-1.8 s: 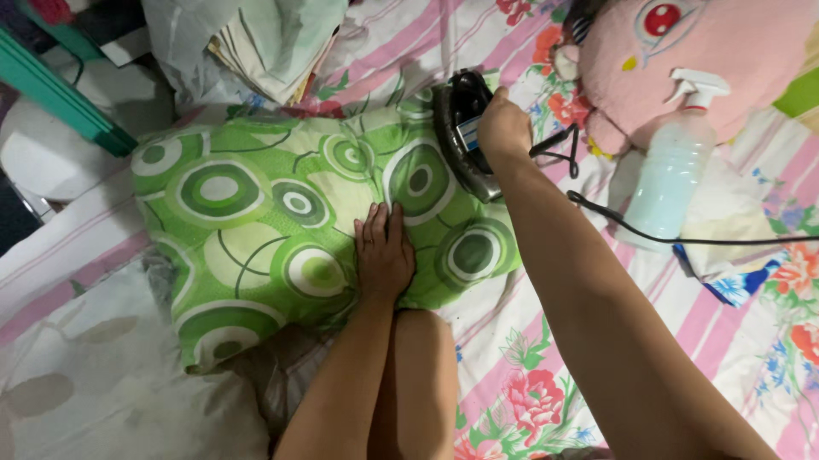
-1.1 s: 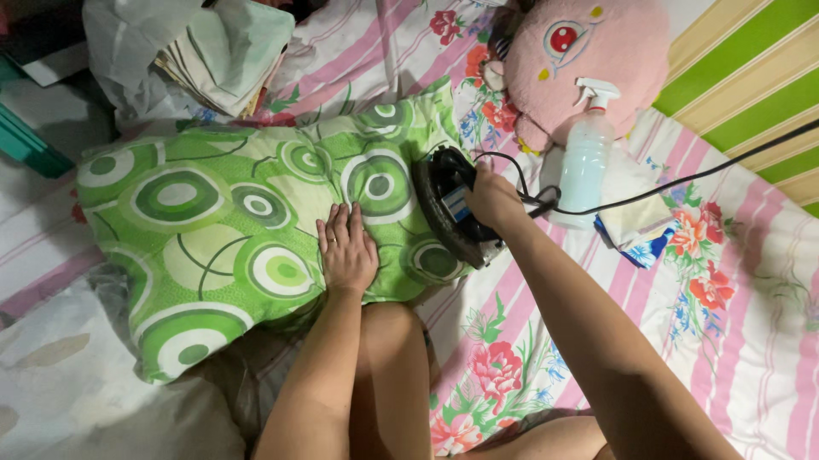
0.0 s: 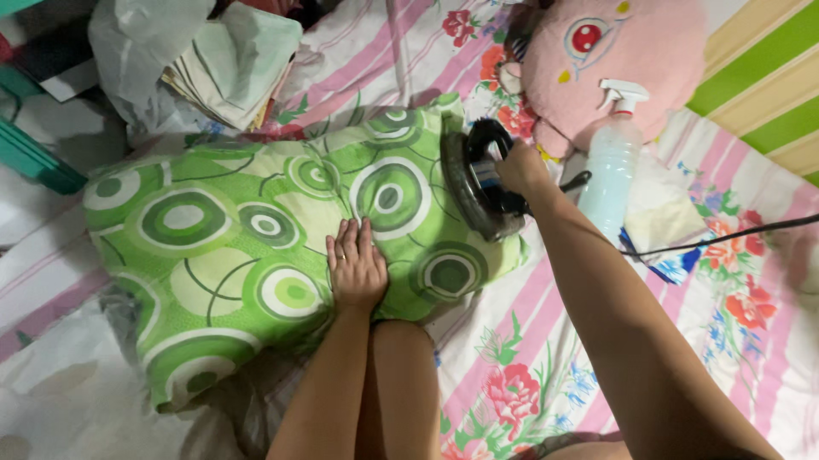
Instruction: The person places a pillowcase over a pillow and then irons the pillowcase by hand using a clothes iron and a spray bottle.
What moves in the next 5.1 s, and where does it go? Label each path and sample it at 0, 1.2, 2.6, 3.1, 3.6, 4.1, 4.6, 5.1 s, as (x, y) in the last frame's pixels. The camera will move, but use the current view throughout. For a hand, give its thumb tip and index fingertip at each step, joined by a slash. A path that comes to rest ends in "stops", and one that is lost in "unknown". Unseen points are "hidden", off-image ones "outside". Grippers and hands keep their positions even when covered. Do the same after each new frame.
black corded clothes iron: (481, 179) (500, 218) (490, 210) (398, 170) (383, 160) (398, 199) (377, 167) (418, 178)
right hand: (500, 165)/(516, 151) (522, 206)/(539, 194) (512, 192)/(528, 183) (415, 153)/(429, 131) (380, 148)/(389, 127) (401, 191)/(409, 166) (393, 147)/(397, 129) (439, 156)/(442, 143)

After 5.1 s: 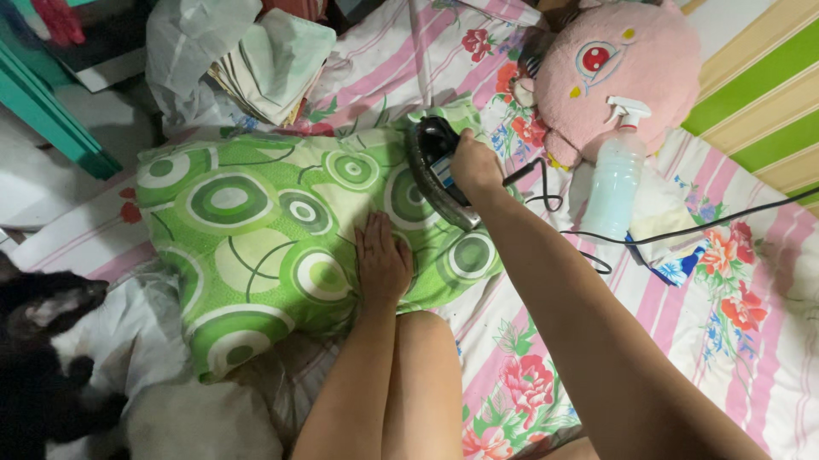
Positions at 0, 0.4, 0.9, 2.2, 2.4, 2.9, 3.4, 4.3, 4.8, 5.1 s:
black corded clothes iron: (443, 172) (451, 150) (467, 165) (496, 209) (512, 264) (628, 345) (661, 359) (662, 349) (662, 349) (653, 347)
pillow in green circle-patterned pillowcase: (315, 233) (315, 233) (315, 233) (315, 233) (315, 233) (315, 233) (363, 266) (408, 289) (418, 285) (411, 284)
left hand: (401, 241)/(383, 215) (403, 237)/(387, 210) (401, 237)/(390, 211) (398, 243)/(386, 216) (396, 242)/(385, 216) (509, 310)/(515, 243) (540, 336)/(568, 310) (545, 318)/(545, 276) (547, 341)/(545, 294) (581, 401)/(586, 353)
right hand: (465, 152)/(468, 142) (477, 130)/(482, 118) (489, 147)/(496, 136) (524, 199)/(533, 186) (541, 259)/(552, 245) (668, 348)/(678, 336) (681, 355)/(714, 340) (581, 342)/(602, 319) (601, 298)/(623, 275) (664, 336)/(683, 342)

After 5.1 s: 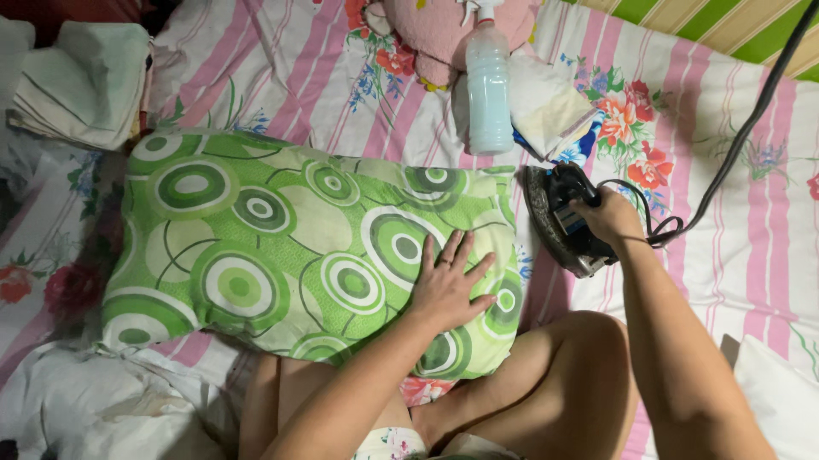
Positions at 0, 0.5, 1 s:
black corded clothes iron: (567, 218) (437, 200) (438, 183)
left hand: (495, 298)/(492, 252) (482, 307)/(479, 269) (480, 305)/(480, 269)
right hand: (572, 205)/(593, 203) (445, 187)/(452, 166) (434, 165)/(445, 150)

